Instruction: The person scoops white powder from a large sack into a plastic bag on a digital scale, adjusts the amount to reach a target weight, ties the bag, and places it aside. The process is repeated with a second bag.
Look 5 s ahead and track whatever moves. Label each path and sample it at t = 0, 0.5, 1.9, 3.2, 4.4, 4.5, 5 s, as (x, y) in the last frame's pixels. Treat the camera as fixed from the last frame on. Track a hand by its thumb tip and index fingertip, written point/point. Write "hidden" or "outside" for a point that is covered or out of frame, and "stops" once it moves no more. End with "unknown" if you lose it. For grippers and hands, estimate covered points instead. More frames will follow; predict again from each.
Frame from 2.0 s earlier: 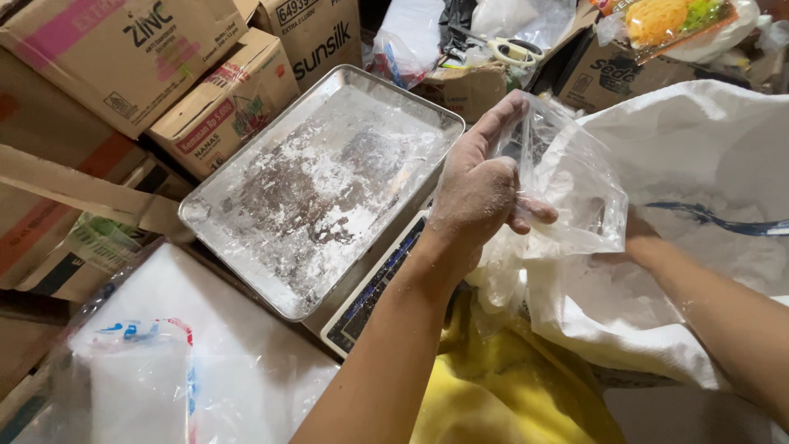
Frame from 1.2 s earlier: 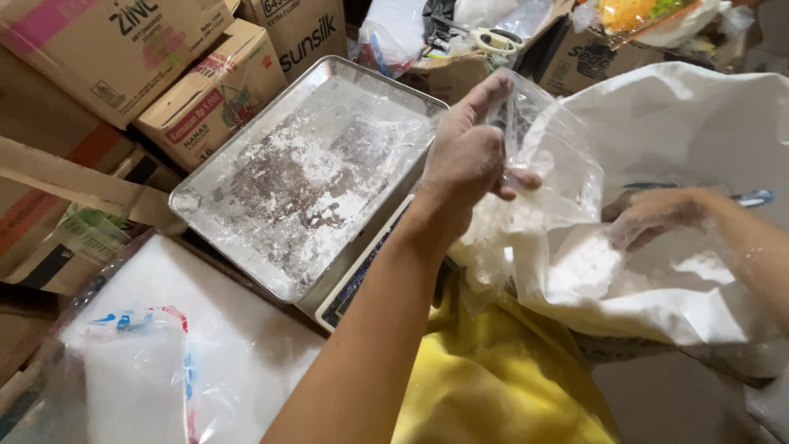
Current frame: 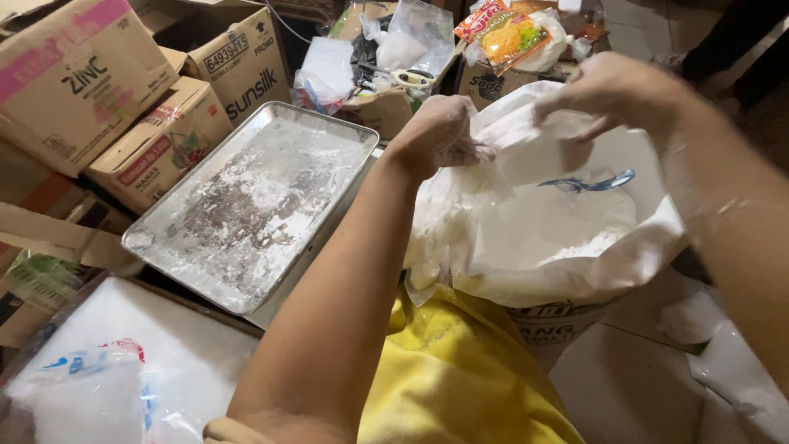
clear plastic bag of white powder: (454, 207) (436, 208) (433, 208) (433, 210) (431, 214) (430, 214) (419, 209)
translucent plastic scoop: (542, 146) (467, 123) (559, 191) (538, 242) (536, 115) (506, 121) (437, 114)
left hand: (462, 118)/(477, 121) (427, 141)/(446, 108) (400, 159)/(414, 115) (400, 161)/(416, 117) (445, 122)/(443, 131) (435, 126)/(448, 121) (406, 134)/(418, 90)
right hand: (538, 124)/(557, 117) (452, 165)/(476, 87) (555, 209)/(571, 154) (544, 221)/(548, 217) (578, 89)/(593, 82) (548, 96)/(557, 80) (412, 143)/(440, 71)

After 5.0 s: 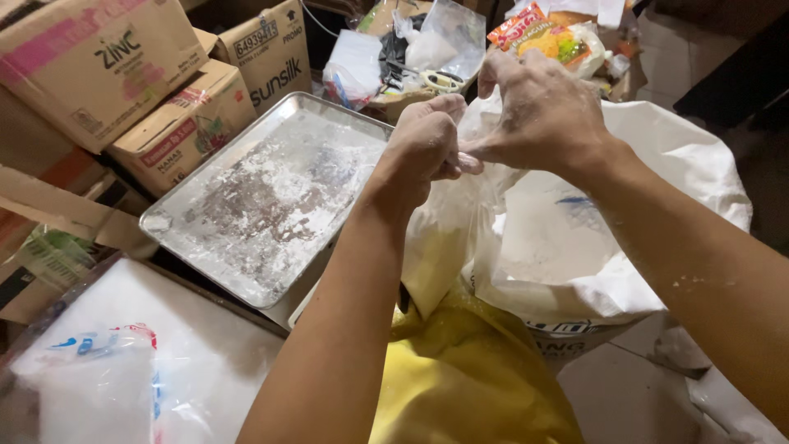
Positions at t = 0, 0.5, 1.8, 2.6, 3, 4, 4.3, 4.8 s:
clear plastic bag of white powder: (446, 220) (415, 122) (280, 117) (270, 123) (261, 119) stops
translucent plastic scoop: (483, 126) outside outside (349, 42) (345, 36) (603, 171) (543, 191) (523, 220)
left hand: (448, 143)/(462, 99) outside outside outside (69, 43)/(73, 27) (546, 157)/(543, 150) (531, 189)/(523, 166) (509, 194)/(477, 159)
right hand: (454, 154)/(490, 83) outside outside (392, 16)/(413, 42) (391, 5)/(408, 25) (616, 152)/(651, 121) (533, 211)/(560, 157) (516, 242)/(556, 197)

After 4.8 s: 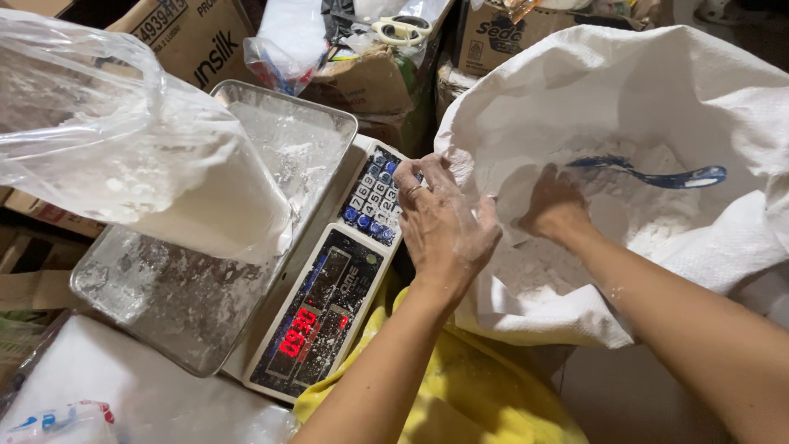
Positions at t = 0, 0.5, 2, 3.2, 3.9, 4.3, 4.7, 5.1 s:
translucent plastic scoop: (520, 197) (522, 231) (498, 90) outside outside outside outside (112, 20)
left hand: (485, 200)/(440, 162) (465, 206)/(423, 152) (339, 124)/(308, 85) outside/(32, 115) outside/(3, 132) outside outside outside
right hand: (513, 225)/(558, 165) (545, 213)/(533, 216) (568, 42)/(572, 32) outside outside outside outside outside

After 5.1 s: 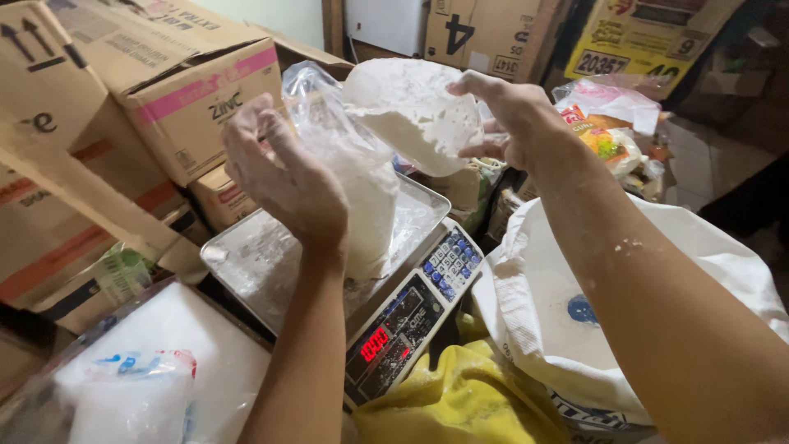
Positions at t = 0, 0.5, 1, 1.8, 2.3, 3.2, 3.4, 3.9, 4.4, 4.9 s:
clear plastic bag of white powder: (354, 185) (354, 185) (354, 185) (354, 185) (354, 185) (347, 203) (346, 188) (336, 173) (334, 180) (341, 188)
translucent plastic scoop: (413, 113) (546, 160) (631, 312) (678, 316) (678, 316) hidden hidden hidden hidden hidden
left hand: (263, 122)/(266, 105) (522, 185)/(520, 164) (621, 282)/(615, 275) (578, 290)/(571, 299) (584, 256)/(596, 244) (311, 64)/(270, 25) (297, 91)/(286, 96) (256, 56)/(262, 67) (288, 24)/(297, 34) (333, 113)/(293, 66)
right hand: (455, 89)/(475, 99) (597, 148)/(617, 147) (612, 302)/(632, 298) (625, 281)/(623, 274) (610, 299)/(601, 305) (376, 141)/(377, 147) (399, 112)/(396, 110) (424, 35)/(423, 21) (328, 145)/(346, 97) (362, 75)/(365, 73)

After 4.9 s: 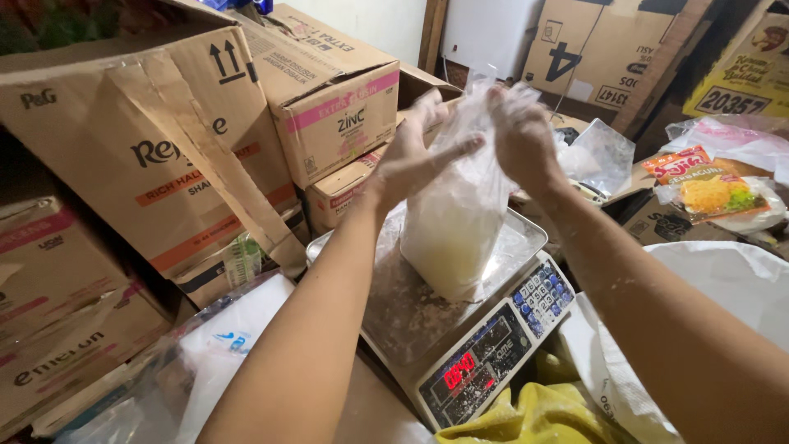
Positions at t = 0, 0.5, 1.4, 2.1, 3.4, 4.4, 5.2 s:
clear plastic bag of white powder: (456, 210) (457, 209) (458, 225) (454, 234) (445, 253) (432, 257) (583, 220)
left hand: (482, 142)/(436, 90) (470, 78)/(472, 82) (479, 149)/(479, 162) (493, 170)/(481, 161) (474, 190)/(451, 200) (448, 231)/(453, 218) (498, 134)/(501, 134)
right hand: (496, 103)/(495, 101) (491, 165)/(505, 111) (462, 125)/(459, 133) (494, 121)/(477, 140) (495, 113)/(490, 118) (493, 206)/(481, 201) (468, 185)/(455, 181)

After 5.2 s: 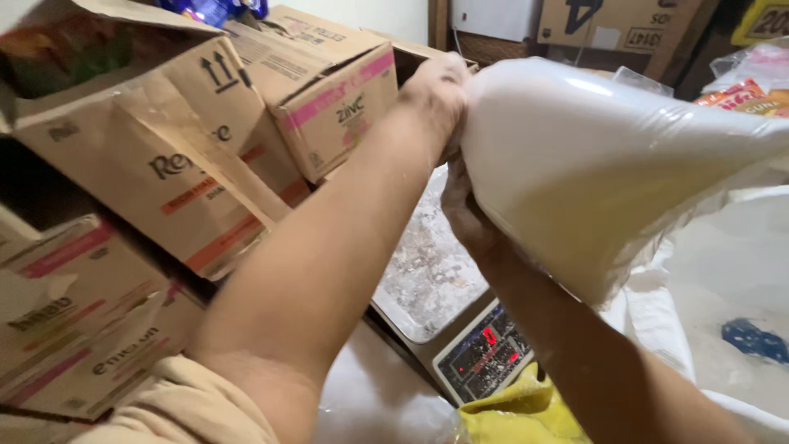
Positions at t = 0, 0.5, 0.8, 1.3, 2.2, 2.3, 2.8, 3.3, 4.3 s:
clear plastic bag of white powder: (592, 173) (453, 193) (436, 226) (447, 243) (431, 239) stops
left hand: (492, 92)/(496, 92) (462, 138)/(466, 133) (439, 163)/(449, 161) (426, 181)/(431, 156) (410, 170)/(392, 149) (413, 171)/(393, 150) (434, 179)/(426, 174) (430, 131)/(434, 145) (435, 153)/(441, 173)
right hand: (464, 148)/(450, 146) (483, 140)/(473, 153) (458, 136)/(445, 149) (429, 168)/(433, 155) (430, 176)/(461, 155) (434, 179)/(454, 158) (449, 177)/(458, 135) (441, 169)/(446, 169) (439, 125)/(435, 166)

